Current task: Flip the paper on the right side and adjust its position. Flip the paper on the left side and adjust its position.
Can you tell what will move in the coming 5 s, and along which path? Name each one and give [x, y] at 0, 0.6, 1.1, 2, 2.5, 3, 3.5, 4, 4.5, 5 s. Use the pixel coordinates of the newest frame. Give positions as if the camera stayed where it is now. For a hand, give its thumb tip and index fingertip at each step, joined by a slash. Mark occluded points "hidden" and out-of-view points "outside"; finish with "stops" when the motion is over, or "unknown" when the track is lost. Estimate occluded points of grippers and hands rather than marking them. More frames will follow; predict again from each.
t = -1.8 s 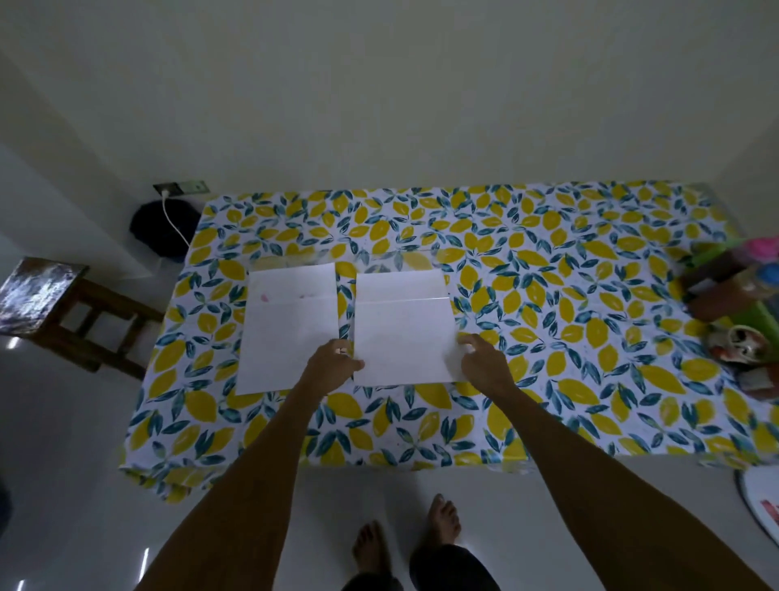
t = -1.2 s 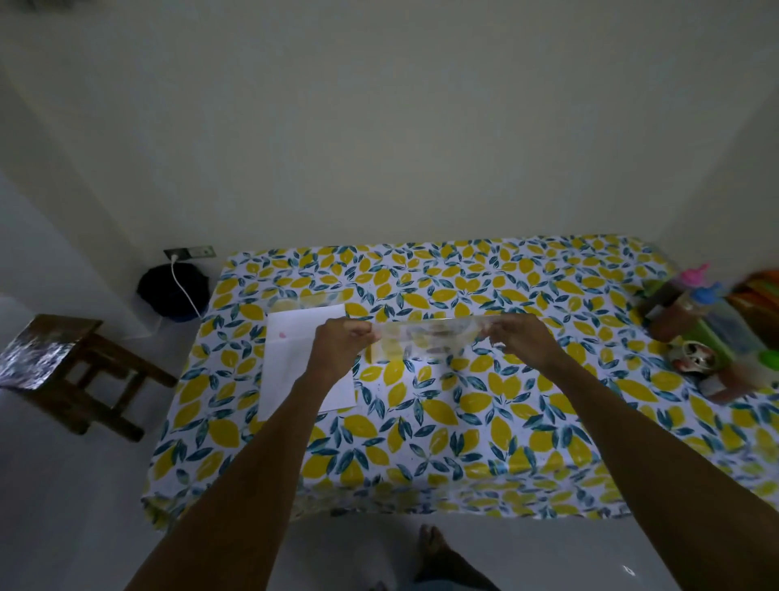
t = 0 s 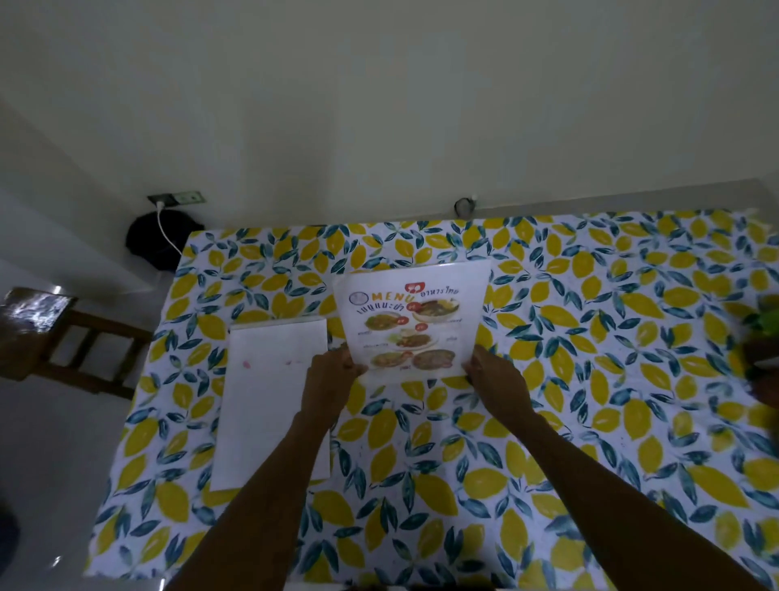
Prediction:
Chinese food menu stand: [270, 397] [270, 397] [270, 397] [262, 446] [250, 445] [261, 363] [270, 317] [272, 318] [264, 327] [264, 327]
left hand: [365, 365]/[359, 359] [362, 354]/[350, 348] [252, 422]/[242, 414] [164, 504]/[175, 486] [138, 503]/[146, 493] [190, 390]/[187, 387] [213, 358]/[214, 339] [218, 361]/[209, 361] [258, 390]/[245, 377] [366, 373]/[328, 344]
right hand: [467, 359]/[473, 365] [462, 361]/[473, 360] [363, 409]/[375, 406] [321, 482]/[312, 460] [310, 472]/[316, 460] [313, 378]/[318, 380] [323, 352]/[331, 367] [325, 352]/[327, 367] [355, 378]/[366, 360] [455, 381]/[474, 353]

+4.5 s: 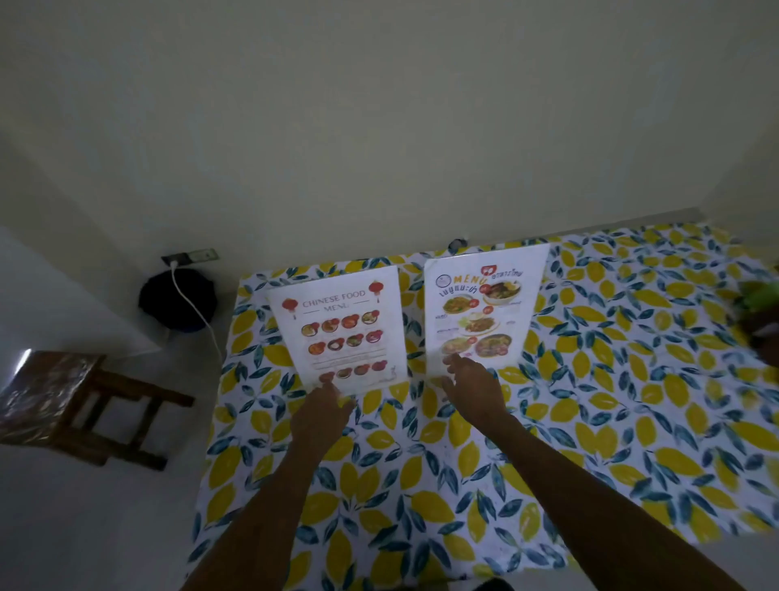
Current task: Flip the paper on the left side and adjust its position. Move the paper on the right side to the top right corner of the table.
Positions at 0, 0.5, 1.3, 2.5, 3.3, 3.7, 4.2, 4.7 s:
Thai food menu stand: [481, 312] [481, 312] [507, 305] [741, 186] [727, 189] stops
left hand: [352, 398]/[333, 390] [450, 369]/[409, 350] [474, 336]/[462, 326] [698, 219]/[689, 219] [692, 222]/[677, 220] [698, 228]/[666, 220] [704, 238]/[655, 226] [561, 326]/[514, 312]
right hand: [442, 375]/[445, 360] [528, 369]/[538, 344] [562, 325]/[562, 323] [776, 208]/[767, 203] [758, 216]/[756, 220] [772, 217]/[777, 221] [758, 231]/[762, 211] [581, 309]/[579, 279]

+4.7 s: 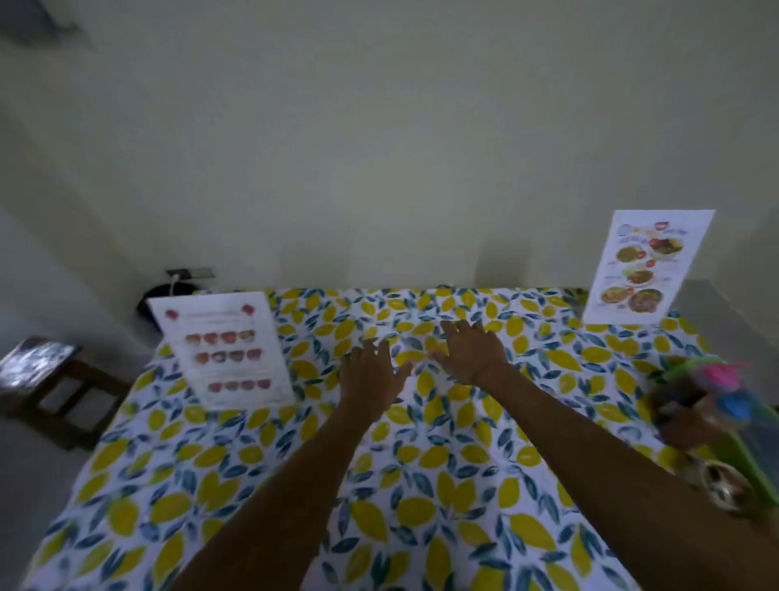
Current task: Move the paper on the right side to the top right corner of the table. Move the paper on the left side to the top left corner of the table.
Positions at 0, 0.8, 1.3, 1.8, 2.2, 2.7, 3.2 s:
Chinese food menu stand: [226, 351] [226, 351] [237, 348] [211, 267] [217, 266] [218, 271] [214, 275]
left hand: [402, 366]/[372, 348] [197, 394]/[166, 387] [190, 373]/[186, 362] [167, 291]/[168, 279] [173, 286]/[175, 281] [171, 291]/[173, 288] [169, 296]/[170, 293]
right hand: [425, 353]/[439, 325] [273, 385]/[295, 361] [278, 373]/[282, 370] [244, 293]/[253, 297] [244, 290]/[253, 293] [245, 295]/[257, 294] [242, 299]/[254, 299]

